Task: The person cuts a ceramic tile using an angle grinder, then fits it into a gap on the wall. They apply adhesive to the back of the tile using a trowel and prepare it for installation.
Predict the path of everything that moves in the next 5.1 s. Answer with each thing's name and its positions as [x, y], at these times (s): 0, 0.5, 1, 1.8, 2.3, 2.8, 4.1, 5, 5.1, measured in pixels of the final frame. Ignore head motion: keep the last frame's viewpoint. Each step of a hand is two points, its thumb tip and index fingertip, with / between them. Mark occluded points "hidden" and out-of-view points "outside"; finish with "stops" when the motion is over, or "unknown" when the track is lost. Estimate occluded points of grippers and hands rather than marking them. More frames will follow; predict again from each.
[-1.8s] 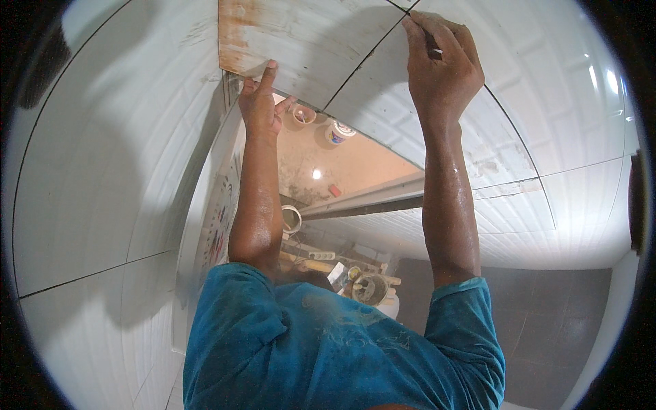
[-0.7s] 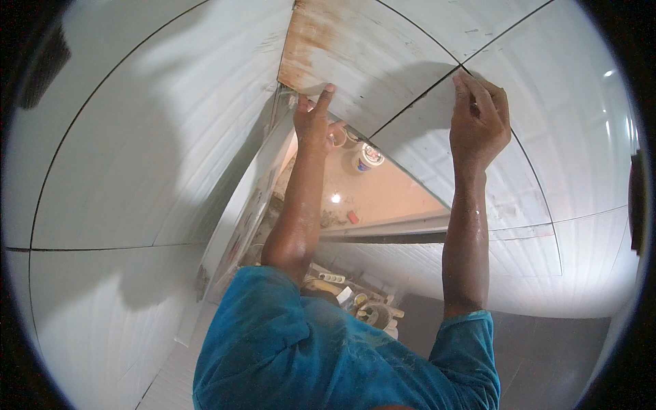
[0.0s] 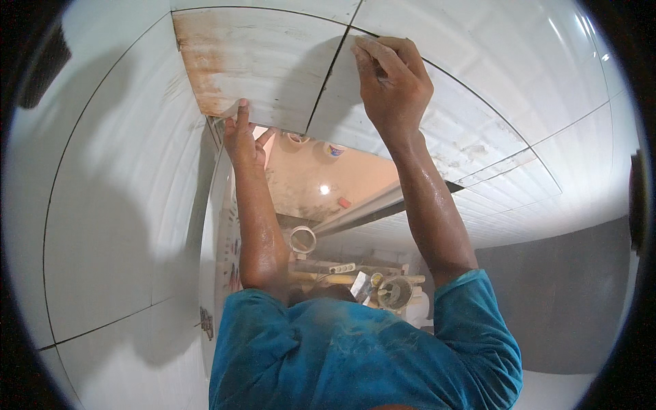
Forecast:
right hand: [357, 50]/[358, 42] [359, 38]/[363, 32] [352, 36]/[356, 28] [361, 34]/[363, 27] [357, 38]/[359, 33] [357, 39]/[358, 30] [358, 38]/[361, 32] stops

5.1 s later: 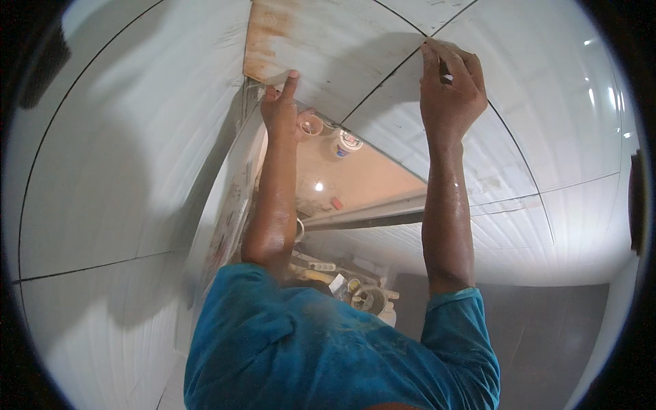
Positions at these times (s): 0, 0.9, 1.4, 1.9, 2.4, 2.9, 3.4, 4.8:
left hand: [297, 73]/[285, 75] [296, 79]/[281, 79] [297, 104]/[281, 104] [296, 98]/[275, 99] [296, 88]/[280, 90] [297, 90]/[279, 91] [296, 91]/[277, 92] [293, 91]/[274, 89]
right hand: [428, 50]/[430, 43] [419, 54]/[429, 48] [423, 84]/[437, 82] [423, 64]/[431, 67] [420, 52]/[425, 56] [420, 57]/[429, 52] [420, 56]/[427, 52] [415, 61]/[418, 59]

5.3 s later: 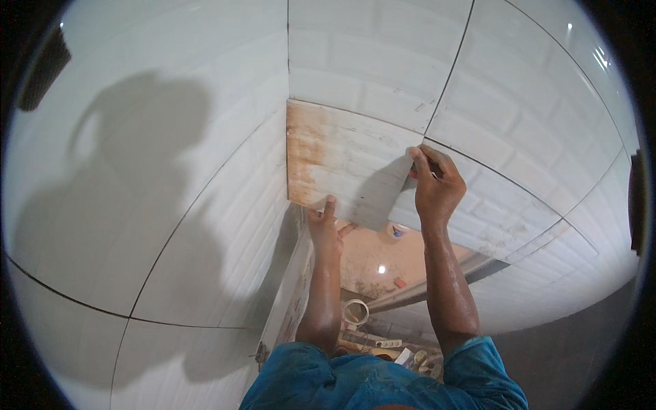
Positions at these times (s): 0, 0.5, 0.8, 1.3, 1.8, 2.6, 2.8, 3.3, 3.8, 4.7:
white ceramic tile with brown patterned back: [347, 163] [340, 163] [336, 181] [437, 259] [451, 309] [460, 360] [482, 366] [475, 355] [447, 352] [410, 333]
left hand: [332, 196]/[319, 196] [323, 194]/[316, 194] [325, 211]/[315, 208] [398, 312]/[407, 310] [592, 354]/[595, 339] [554, 357]/[551, 357] [532, 356]/[530, 354] [458, 357]/[464, 328] [422, 358]/[438, 352] [404, 328]/[399, 322]
right hand: [415, 152]/[419, 149] [406, 148]/[410, 144] [399, 182]/[409, 168] [471, 278]/[478, 269] [457, 323]/[461, 316] [477, 361]/[476, 362] [490, 367]/[486, 368] [479, 372]/[477, 374] [455, 361]/[454, 362] [407, 374]/[400, 377]

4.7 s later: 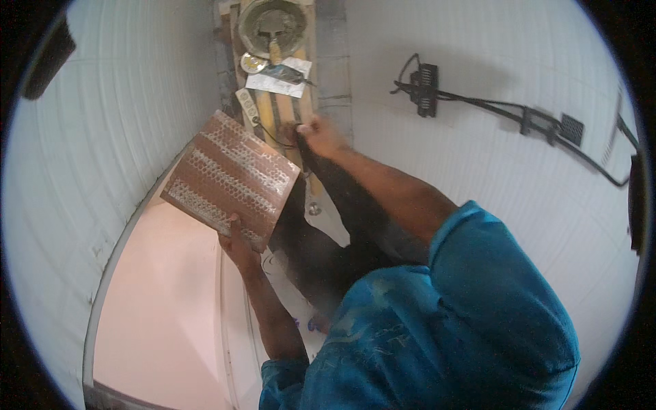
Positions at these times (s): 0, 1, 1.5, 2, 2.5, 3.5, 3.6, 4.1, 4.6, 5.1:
white ceramic tile with brown patterned back: [232, 179] [212, 170] [222, 172] [227, 225] [236, 295] [239, 273] [239, 268] [236, 265] stops
paint brush with orange handle: hidden hidden hidden hidden hidden [213, 245] [227, 267] [230, 284] [214, 291] [240, 279]
left hand: [234, 216]/[227, 209] [211, 208]/[208, 199] [204, 203]/[200, 193] [231, 258]/[227, 253] [253, 313]/[249, 314] [249, 292]/[244, 286] [247, 289]/[243, 282] [240, 288]/[239, 273] stops
right hand: [298, 128]/[305, 126] [280, 90]/[274, 92] [263, 155]/[251, 143] [274, 162]/[271, 158] [238, 207]/[237, 206] [207, 241]/[204, 239] [222, 265]/[221, 263] [237, 285]/[234, 285] [220, 293]/[217, 288] [243, 277]/[240, 281]

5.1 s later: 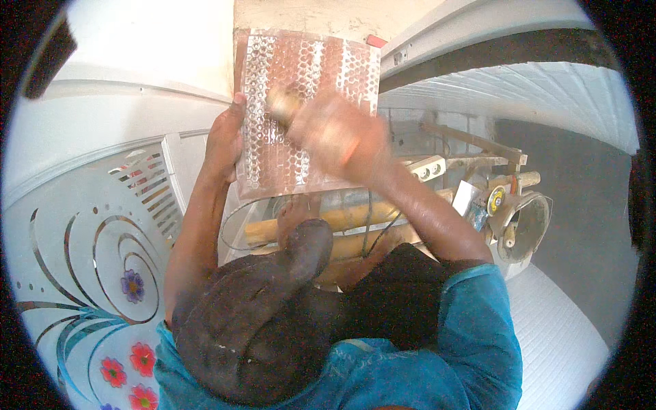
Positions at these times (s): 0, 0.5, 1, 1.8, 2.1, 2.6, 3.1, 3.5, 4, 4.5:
white ceramic tile with brown patterned back: [305, 111] [296, 108] [293, 105] [306, 98] [312, 117] [317, 102] [285, 45] outside [367, 40] [333, 16]
paint brush with orange handle: [311, 123] [344, 122] [369, 133] [297, 172] [321, 37] [334, 162] [376, 168] [332, 138] hidden hidden
left hand: [243, 91]/[267, 106] [224, 88]/[252, 95] [218, 86]/[248, 90] [236, 82]/[269, 94] [248, 88]/[275, 103] [264, 107]/[268, 107] [216, 35]/[240, 43] outside [204, 16]/[253, 19] [193, 23]/[233, 14]
right hand: [311, 131]/[308, 122] [339, 127]/[333, 113] [368, 132]/[367, 126] [282, 150]/[295, 147] [321, 37]/[333, 36] [340, 163]/[327, 142] [367, 184]/[363, 168] [323, 144]/[325, 138] [316, 152]/[317, 146] [323, 156]/[319, 149]

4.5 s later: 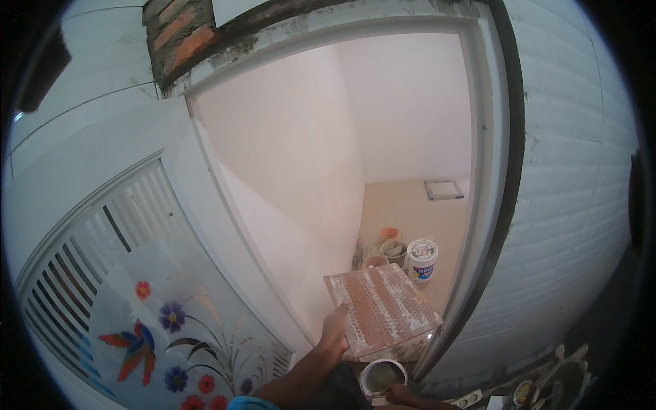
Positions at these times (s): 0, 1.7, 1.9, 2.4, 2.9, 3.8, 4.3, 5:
white ceramic tile with brown patterned back: [382, 307] [388, 311] [387, 309] [384, 307] [381, 306] [379, 307] [385, 317] [396, 332]
left hand: [345, 302]/[355, 303] [358, 306]/[364, 302] [359, 303]/[365, 300] [354, 300]/[359, 298] [350, 301]/[355, 298] [345, 298]/[353, 297] [348, 301]/[359, 302] [354, 308]/[362, 308]
right hand: [385, 396]/[383, 392] [422, 403]/[423, 393] [421, 402]/[421, 392] [422, 401]/[417, 389] [419, 400]/[418, 387] [419, 397]/[418, 386] [456, 342]/[448, 347] [430, 357]/[422, 355]

